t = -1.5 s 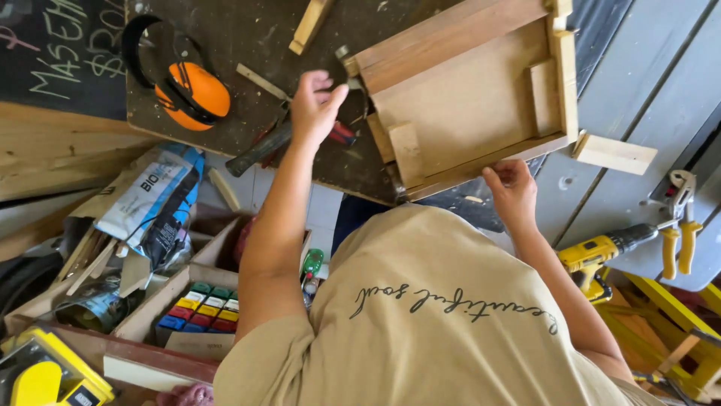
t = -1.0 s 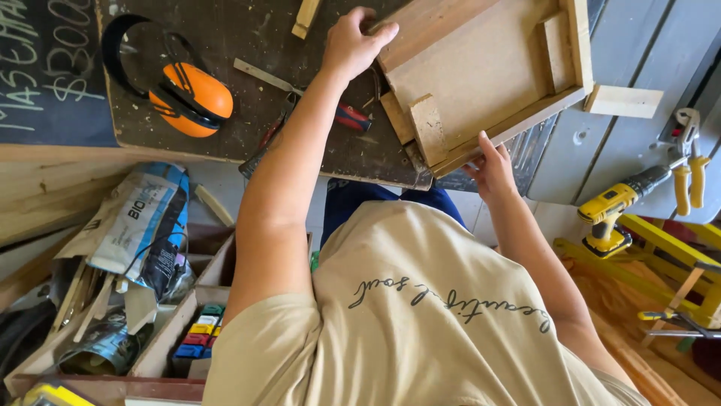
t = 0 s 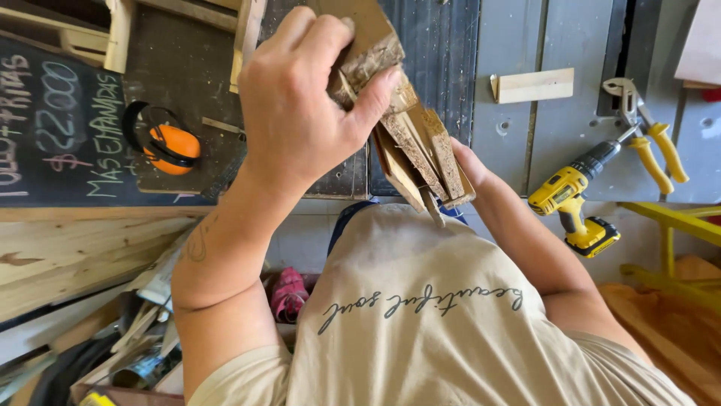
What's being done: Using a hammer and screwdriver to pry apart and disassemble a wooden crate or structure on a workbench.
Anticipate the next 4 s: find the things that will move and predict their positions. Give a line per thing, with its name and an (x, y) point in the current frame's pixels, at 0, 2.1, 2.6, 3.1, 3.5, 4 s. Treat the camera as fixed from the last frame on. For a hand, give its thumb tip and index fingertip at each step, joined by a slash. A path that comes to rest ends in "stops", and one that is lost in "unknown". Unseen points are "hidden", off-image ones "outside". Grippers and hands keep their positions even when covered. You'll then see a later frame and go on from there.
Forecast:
wooden drawer: (406, 130) (463, 52) (434, 59) (409, 69) (387, 77) (384, 64)
claw hammer: (232, 149) (232, 149) (232, 149) (232, 149) (254, 132) (241, 127)
right hand: (433, 141)/(410, 157) (542, 84)/(552, 99) (500, 95)/(518, 77) (411, 92)/(429, 12) (394, 76)/(437, 49) (383, 74)/(431, 47)

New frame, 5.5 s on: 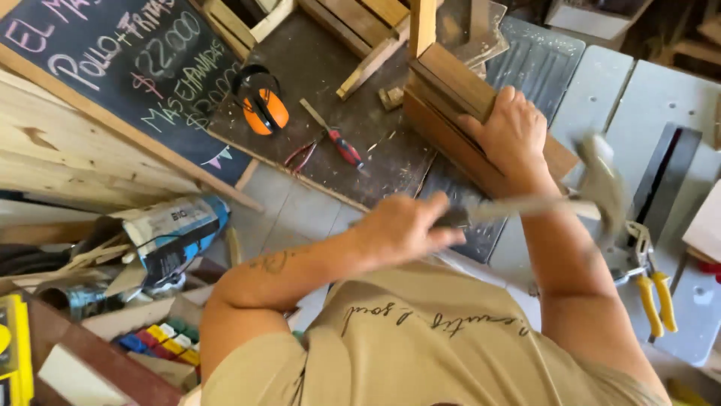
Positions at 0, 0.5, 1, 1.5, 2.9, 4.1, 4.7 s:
wooden drawer: (467, 118) (461, 105) (467, 113) (459, 103) (456, 113) (479, 114) (463, 105)
claw hammer: (513, 208) (499, 184) (502, 194) (484, 179) (331, 184) (395, 161) (442, 136)
narrow pale wooden slat: (422, 25) (420, 17) (424, 23) (419, 19) hidden (419, 11) outside
left hand: (454, 236)/(433, 215) (444, 219)/(421, 200) (447, 218)/(425, 201) (435, 206)/(418, 188) (345, 189)/(332, 190) (381, 196)/(368, 189) (408, 171)/(393, 159)
right hand: (460, 124)/(503, 110) (465, 122)/(504, 107) (475, 123)/(513, 110) (476, 119)/(516, 107) (435, 54)/(448, 49) (475, 125)/(516, 114) (479, 130)/(515, 109)

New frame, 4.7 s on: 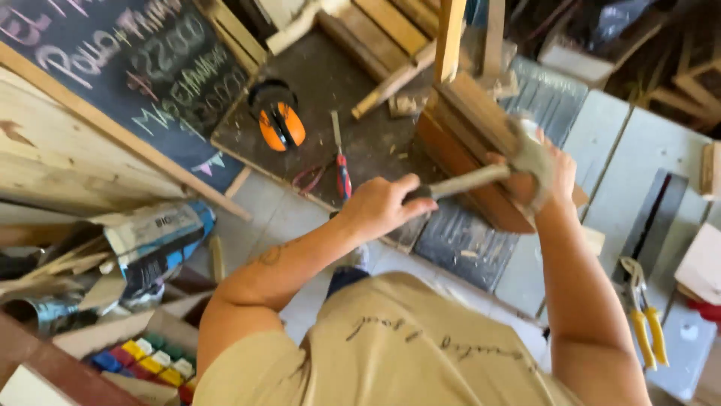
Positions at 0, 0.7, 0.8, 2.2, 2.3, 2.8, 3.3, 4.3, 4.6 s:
wooden drawer: (479, 147) (475, 158) (475, 165) (475, 156) (477, 157) (481, 153) (485, 151) (490, 180) (491, 178)
claw hammer: (467, 180) (434, 149) (423, 142) (386, 183) (388, 183) (373, 184) stops
narrow pale wooden slat: (451, 36) (445, 55) (439, 44) (456, 59) (462, 62) (462, 61) (442, 62) (367, 97) (370, 122)
left hand: (433, 213)/(415, 198) (415, 192)/(400, 181) (402, 167)/(386, 160) (380, 209)/(370, 205) (380, 207)/(371, 200) (403, 150)/(395, 138) (441, 25)/(411, 22) (350, 72)/(327, 105) (358, 124)/(335, 150)
right hand: (494, 172)/(530, 155) (481, 164)/(524, 157) (481, 167)/(521, 157) (501, 175)/(540, 165) (505, 180)/(542, 169) (504, 176)/(542, 167) (496, 174)/(538, 169) (524, 214)/(560, 189) (524, 211)/(559, 184)

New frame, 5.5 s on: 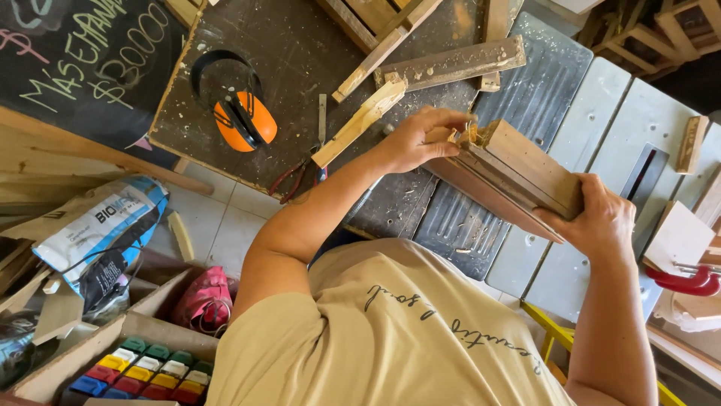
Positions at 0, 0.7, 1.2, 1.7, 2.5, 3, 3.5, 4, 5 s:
wooden drawer: (513, 175) (511, 177) (508, 173) (502, 178) (516, 185) (513, 203) (515, 209) (515, 200) (507, 202)
claw hammer: (363, 198) (363, 198) (363, 198) (376, 182) (364, 152) (433, 135) (477, 177) (446, 160) (420, 146)
small wood splinter: (442, 134) (459, 112) (386, 111) (374, 138) stops
left hand: (459, 151)/(473, 118) (460, 132)/(451, 121) (406, 113)/(391, 124) (371, 199)/(362, 185) (361, 189)/(343, 179) (397, 151)/(381, 146) (447, 183)/(434, 167) (420, 164)/(407, 149) (394, 156)/(383, 142)
right hand: (540, 213)/(577, 184) (538, 215)/(574, 186) (540, 214)/(577, 184) (541, 216)/(574, 179) (537, 228)/(552, 217) (501, 261)/(518, 231) (486, 250)/(502, 231) (496, 245)/(496, 229) (495, 248)/(504, 227)

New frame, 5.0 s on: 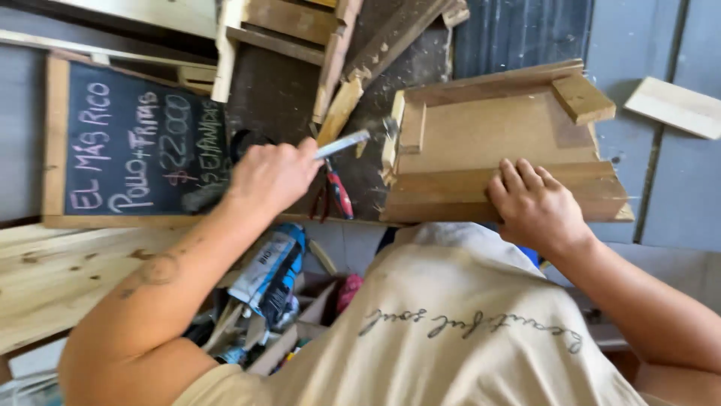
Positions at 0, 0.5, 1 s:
wooden drawer: (496, 144) (497, 133) (508, 82)
claw hammer: (323, 151) (309, 148) (351, 151)
left hand: (315, 167)/(302, 160) (308, 163)/(283, 164) (356, 159)/(344, 158)
right hand: (502, 202)/(498, 175) (518, 198)/(521, 163) (531, 108)/(540, 52)

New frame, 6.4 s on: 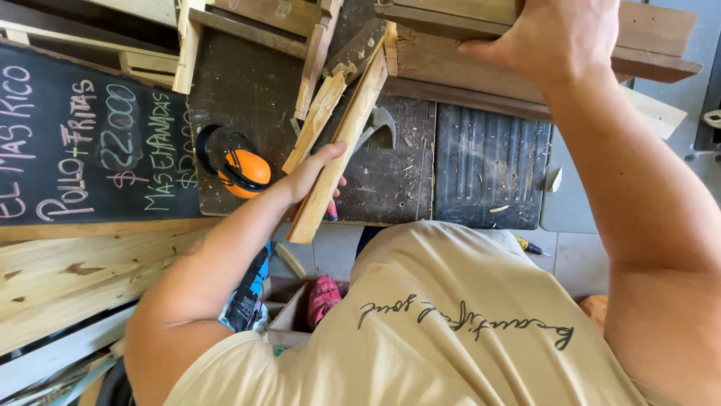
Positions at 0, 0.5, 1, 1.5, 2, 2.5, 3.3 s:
wooden drawer: hidden (501, 70) (506, 75) (510, 68) (516, 77) (523, 74) (525, 72)
wide pale wooden board: (341, 147) (344, 160) (335, 161) (381, 106) outside outside (407, 108)
left hand: (344, 144)/(349, 172) (345, 200)/(350, 184) (274, 264)/(327, 186) (399, 150)/(357, 78) (423, 12)/outside outside (385, 198)/(395, 179)

